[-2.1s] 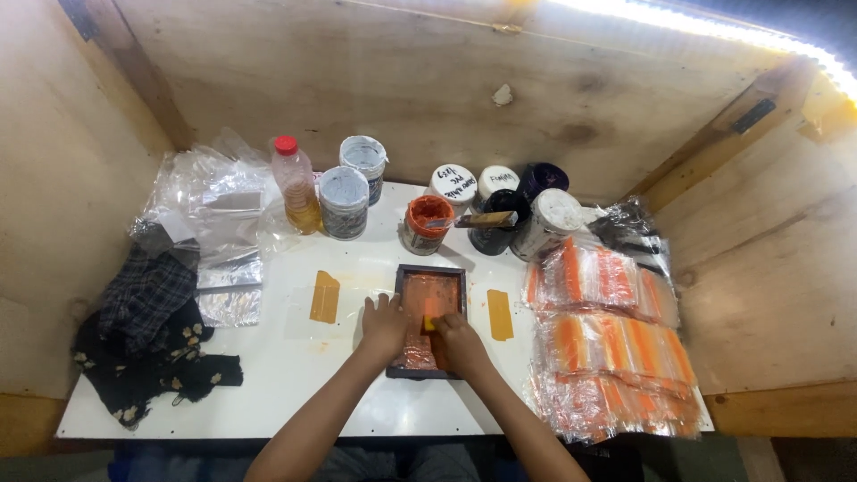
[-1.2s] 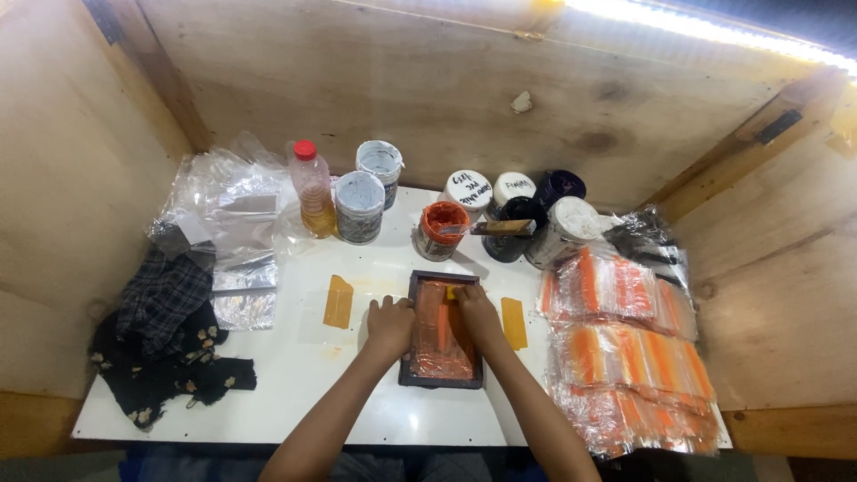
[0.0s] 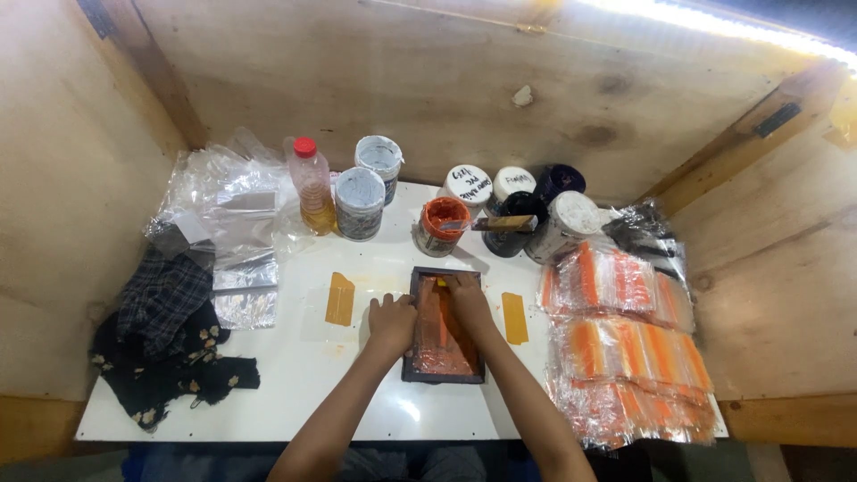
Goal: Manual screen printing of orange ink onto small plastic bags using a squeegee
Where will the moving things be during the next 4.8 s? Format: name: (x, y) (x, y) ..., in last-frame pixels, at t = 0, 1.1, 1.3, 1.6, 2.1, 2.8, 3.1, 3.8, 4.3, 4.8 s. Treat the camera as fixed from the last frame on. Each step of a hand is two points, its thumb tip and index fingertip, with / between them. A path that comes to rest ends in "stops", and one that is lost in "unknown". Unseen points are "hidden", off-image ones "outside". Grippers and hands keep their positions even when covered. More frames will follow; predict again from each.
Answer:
small yellow squeegee: (445, 283) (445, 304) (432, 278) (432, 316) (437, 355) (448, 275) (449, 275) (449, 275) (452, 272) (462, 272)
left hand: (400, 347)/(411, 322) (398, 346)/(411, 320) (397, 343)/(409, 322) (397, 343)/(410, 321) (407, 348)/(413, 320) (401, 354)/(414, 317) (406, 360)/(412, 314) (398, 332)/(394, 310) stops
right hand: (449, 287)/(443, 277) (453, 312)/(445, 301) (443, 285)/(433, 276) (441, 328)/(430, 317) (437, 370)/(434, 358) (456, 271)/(452, 264) (477, 295)/(479, 283) (473, 328)/(479, 315) (477, 326)/(481, 314) (486, 324)/(490, 313)

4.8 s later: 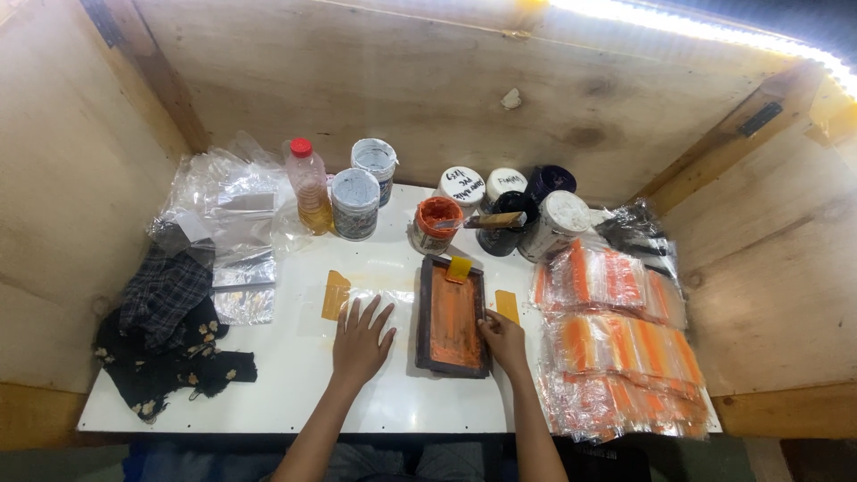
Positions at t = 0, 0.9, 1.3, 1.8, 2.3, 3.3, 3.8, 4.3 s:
small yellow squeegee: (458, 270) (454, 261) (410, 264) (405, 268) (405, 267) (396, 294) (399, 349) (404, 283)
black-framed printing screen: (453, 316) (446, 310) (401, 313) stops
left hand: (394, 328)/(392, 308) (382, 321)/(386, 309) (370, 319)/(366, 306) (366, 326)/(361, 310) (365, 326)/(362, 310) (363, 345)/(369, 297) stops
right hand: (481, 321)/(485, 311) (477, 315)/(483, 301) (435, 316)/(442, 301) (429, 316)/(439, 305) (429, 316)/(441, 301) (393, 302)/(393, 296) (403, 367)/(396, 348) (408, 286)/(407, 282)

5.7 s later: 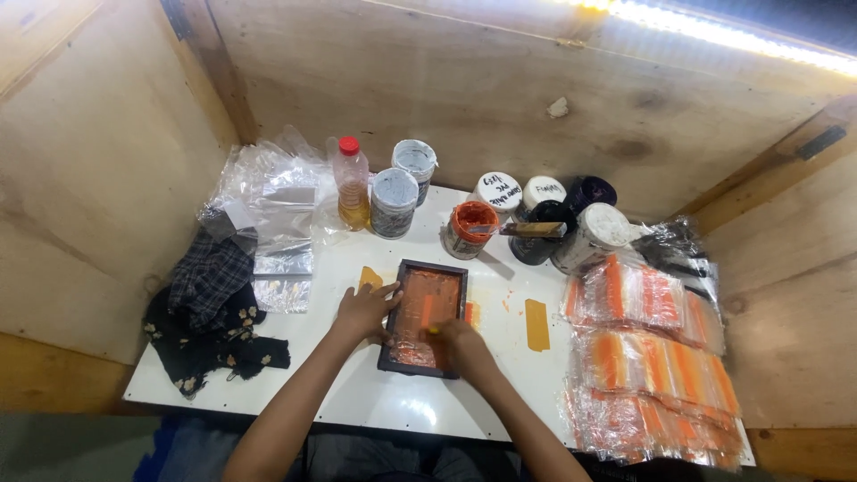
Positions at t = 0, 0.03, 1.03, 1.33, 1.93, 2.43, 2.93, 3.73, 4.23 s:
small yellow squeegee: (435, 329) (435, 323) (421, 345) (426, 328) (443, 288) (419, 346) (431, 276) (421, 338) (425, 302)
right hand: (436, 339)/(431, 334) (440, 330)/(436, 326) (421, 357)/(419, 342) (425, 338)/(425, 331) (449, 296)/(445, 287) (425, 359)/(420, 342) (435, 281)/(431, 275) (424, 348)/(421, 339) (428, 310)/(425, 304)

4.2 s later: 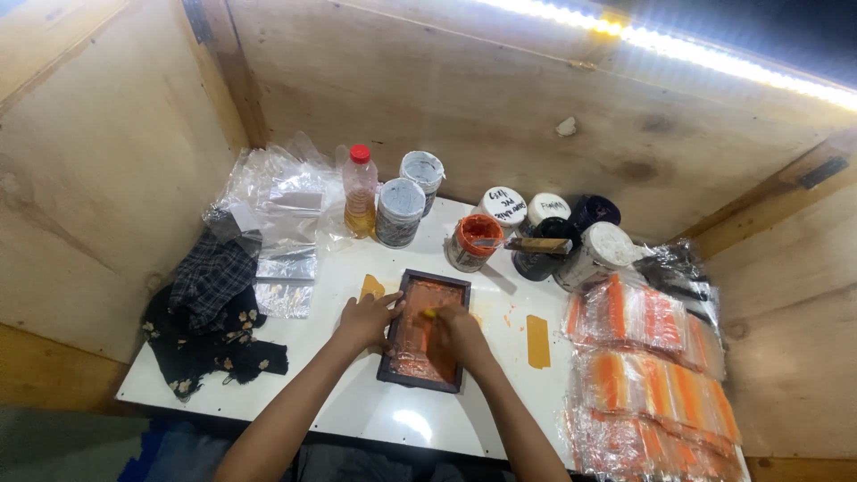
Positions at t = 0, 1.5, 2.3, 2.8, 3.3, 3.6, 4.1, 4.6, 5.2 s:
small yellow squeegee: (430, 313) (435, 286) (425, 349) (432, 310) (420, 315) (416, 353) (436, 303) (434, 315) (427, 350)
right hand: (433, 321)/(430, 315) (440, 289)/(437, 284) (428, 356)/(425, 346) (431, 319)/(429, 309) (421, 326)/(418, 317) (417, 361)/(416, 354) (435, 312)/(432, 306) (432, 325)/(430, 317) (426, 361)/(424, 353)

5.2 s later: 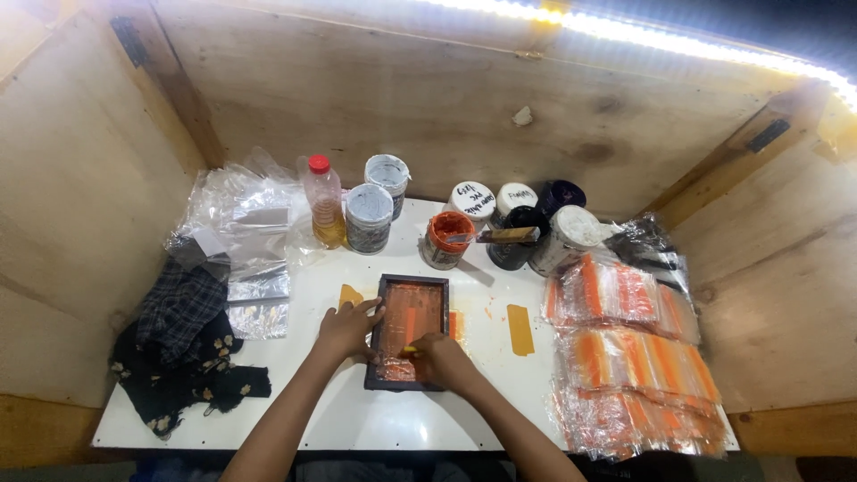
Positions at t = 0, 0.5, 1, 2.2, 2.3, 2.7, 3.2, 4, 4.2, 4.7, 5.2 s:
small yellow squeegee: (410, 352) (402, 298) (405, 344) (405, 338) (406, 349) (407, 327) (410, 297) (414, 331) (413, 292) (409, 333) (408, 357)
left hand: (377, 363)/(383, 312) (374, 352)/(381, 308) (373, 355)/(381, 303) (375, 351)/(383, 308) (376, 355)/(384, 307) (376, 355)/(381, 311) (366, 348)/(382, 306) (375, 353)/(382, 307) stops
right hand: (410, 364)/(407, 356) (411, 304)/(404, 295) (402, 359)/(403, 340) (404, 352)/(404, 336) (406, 362)/(405, 346) (408, 337)/(407, 332) (416, 305)/(411, 298) (413, 338)/(407, 345) (408, 299)/(410, 290) (411, 347)/(409, 332) (405, 370)/(404, 358)

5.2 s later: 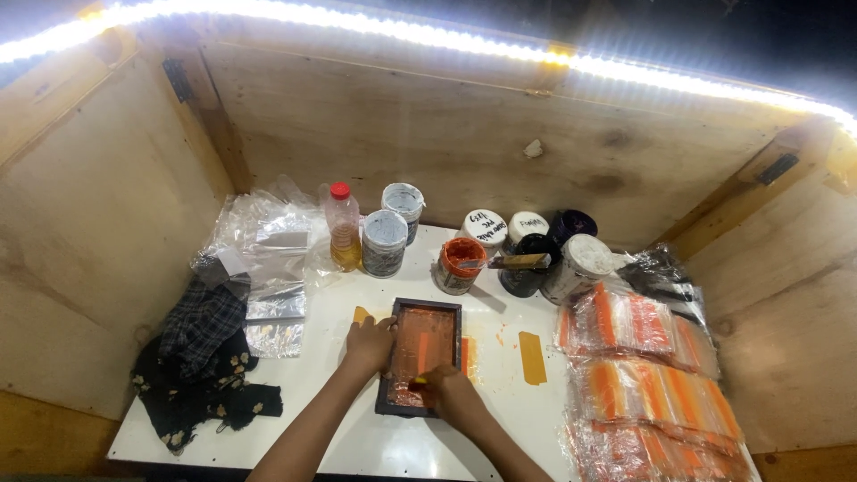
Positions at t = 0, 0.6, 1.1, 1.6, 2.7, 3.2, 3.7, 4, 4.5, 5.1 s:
small yellow squeegee: (419, 382) (421, 323) (421, 383) (432, 321) (422, 368) (416, 320) (415, 388) (430, 330) (419, 330) (421, 393)
right hand: (415, 394)/(415, 382) (427, 329)/(422, 322) (425, 391)/(420, 381) (435, 327)/(431, 320) (420, 380)/(415, 375) (422, 327)/(417, 318) (418, 402)/(414, 384) (432, 336)/(429, 330) (424, 336)/(417, 329) (421, 407)/(414, 392)

